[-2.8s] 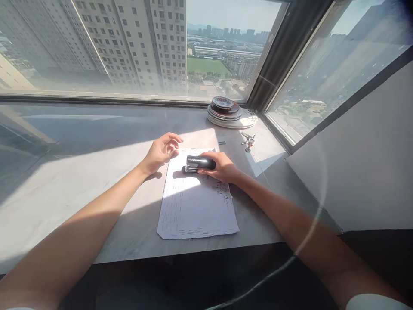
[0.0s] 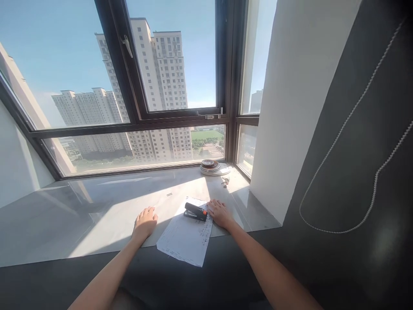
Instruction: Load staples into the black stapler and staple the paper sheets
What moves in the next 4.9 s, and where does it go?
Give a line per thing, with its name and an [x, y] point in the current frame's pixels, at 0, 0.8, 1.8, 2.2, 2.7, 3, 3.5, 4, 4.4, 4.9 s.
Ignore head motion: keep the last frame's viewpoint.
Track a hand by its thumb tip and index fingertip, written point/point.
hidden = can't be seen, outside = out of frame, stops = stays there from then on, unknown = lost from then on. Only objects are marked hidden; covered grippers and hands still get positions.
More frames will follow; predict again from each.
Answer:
white paper sheets: [187, 234] [186, 239] [196, 233] [197, 228] [195, 224] [191, 220] [192, 214] [196, 215] [200, 217] [194, 220]
left hand: [153, 216]/[154, 210] [154, 216]/[154, 211] [180, 224]/[182, 215] [185, 219]/[186, 212] stops
right hand: [208, 210]/[206, 207] [209, 209]/[207, 209] [205, 199]/[201, 201] [200, 209]/[200, 204] [210, 202]/[210, 201] [219, 213]/[218, 206] stops

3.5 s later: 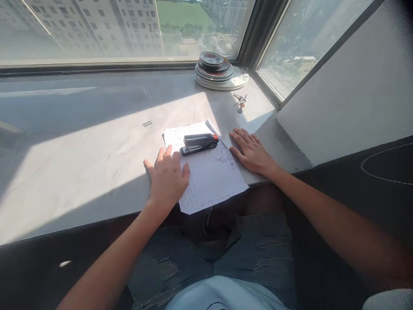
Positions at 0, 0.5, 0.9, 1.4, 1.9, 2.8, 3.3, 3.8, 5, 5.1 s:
black stapler with orange button: [199, 144] [199, 144] [199, 144] [199, 144] [199, 144] [193, 143] [199, 148] [198, 149] [236, 145] [234, 147]
left hand: [184, 164]/[182, 154] [183, 162]/[179, 155] [181, 163]/[176, 153] [180, 162]/[177, 152] [177, 163]/[176, 150] [174, 162]/[175, 149] [180, 164]/[179, 151] [180, 163]/[178, 152] [178, 159]/[182, 154] [177, 159]/[180, 154]
right hand: [232, 146]/[229, 134] [231, 147]/[229, 134] [230, 148]/[227, 136] [227, 147]/[225, 135] [227, 147]/[225, 136] [213, 149]/[206, 137] [215, 150]/[210, 144] [209, 152]/[200, 138] [245, 146]/[236, 133] [241, 149]/[231, 137]

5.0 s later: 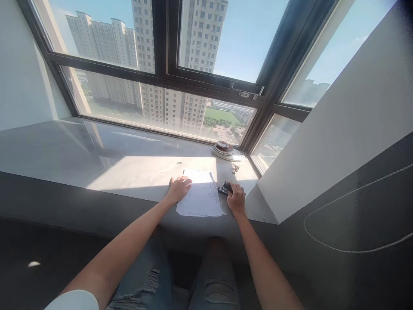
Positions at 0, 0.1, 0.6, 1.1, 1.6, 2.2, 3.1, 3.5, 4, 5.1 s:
black stapler with orange button: [226, 189] [224, 191] [222, 190] [220, 188] [217, 189] [218, 188] [226, 185] [199, 187] [201, 188] [205, 185]
left hand: [190, 184]/[192, 184] [189, 184]/[191, 183] [215, 208]/[221, 198] [215, 206]/[219, 197] [216, 208]/[221, 200] unknown
right hand: [231, 192]/[228, 183] [228, 192]/[224, 184] [226, 193]/[222, 186] [222, 187]/[221, 185] [224, 184]/[220, 184] [221, 189]/[216, 186] [232, 187]/[231, 182] [202, 188]/[201, 182] [214, 183]/[207, 182] [210, 188]/[205, 183]

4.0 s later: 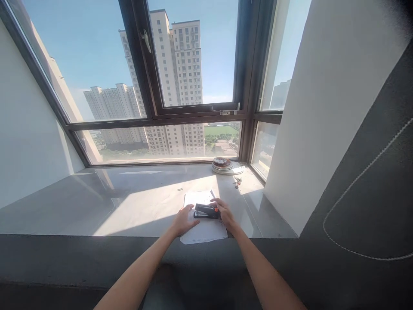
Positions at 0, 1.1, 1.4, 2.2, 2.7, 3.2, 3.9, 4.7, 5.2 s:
small strip of staples: [180, 189] [180, 189] [180, 189] [180, 189] [180, 189] [180, 189] [197, 189] [221, 189] [221, 188]
left hand: [199, 221]/[195, 207] [194, 212]/[190, 199] unknown
right hand: [215, 203]/[209, 204] [212, 210]/[206, 205] [211, 215]/[198, 213] [209, 214]/[205, 208] [204, 218]/[199, 216] [216, 203]/[212, 203] [223, 189]/[220, 191] [226, 192]/[222, 190] [226, 199]/[224, 200]

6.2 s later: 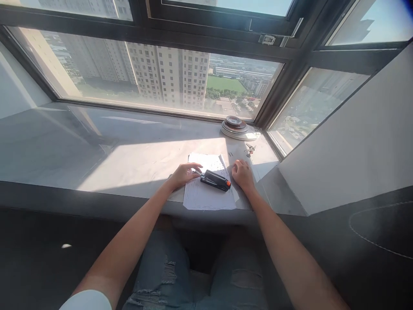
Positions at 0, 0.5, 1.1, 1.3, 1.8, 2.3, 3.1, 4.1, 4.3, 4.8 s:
black stapler with orange button: [216, 181] [216, 180] [214, 180] [214, 179] [213, 178] [225, 180] [196, 182] stops
white paper sheets: [209, 185] [209, 185] [209, 185] [209, 185] [209, 185] [209, 185] [209, 185] [195, 187] [200, 189] [194, 188]
left hand: [202, 175]/[203, 168] [201, 176]/[202, 172] [197, 176]/[196, 170] [191, 178]/[190, 167] [196, 185]/[204, 171] [178, 169]/[177, 161] [150, 167]/[150, 159] [141, 167]/[144, 163] [139, 166]/[139, 164] [134, 170]/[141, 164]
right hand: [236, 168]/[233, 168] [236, 168]/[233, 167] [235, 167]/[232, 167] [235, 163]/[232, 166] [213, 177]/[211, 177] [222, 178]/[222, 180] [210, 161]/[207, 155] [189, 163]/[184, 158] [191, 165]/[186, 160] [185, 165]/[180, 160]

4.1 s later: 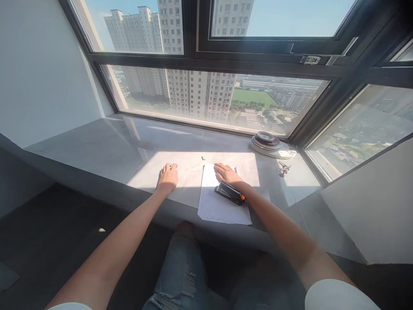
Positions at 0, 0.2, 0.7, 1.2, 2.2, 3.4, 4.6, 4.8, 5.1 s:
black stapler with orange button: [230, 193] [230, 193] [230, 193] [230, 193] [230, 193] [260, 163] [258, 170] stops
white paper sheets: [223, 198] [228, 201] [222, 199] [236, 195] [243, 195] [232, 189] [232, 184] stops
left hand: [176, 171]/[177, 168] [173, 170]/[173, 168] [169, 174]/[174, 169] [170, 173]/[175, 171] [170, 171]/[174, 171] [241, 168]/[242, 167] [247, 176]/[251, 172] [247, 180]/[251, 174] [249, 180]/[252, 172]
right hand: [217, 174]/[213, 168] [220, 176]/[214, 170] [214, 175]/[209, 169] [227, 173]/[222, 167] [253, 190]/[251, 184] [257, 163]/[256, 160] [258, 168]/[255, 167] [258, 166]/[256, 168] [253, 162]/[256, 170]

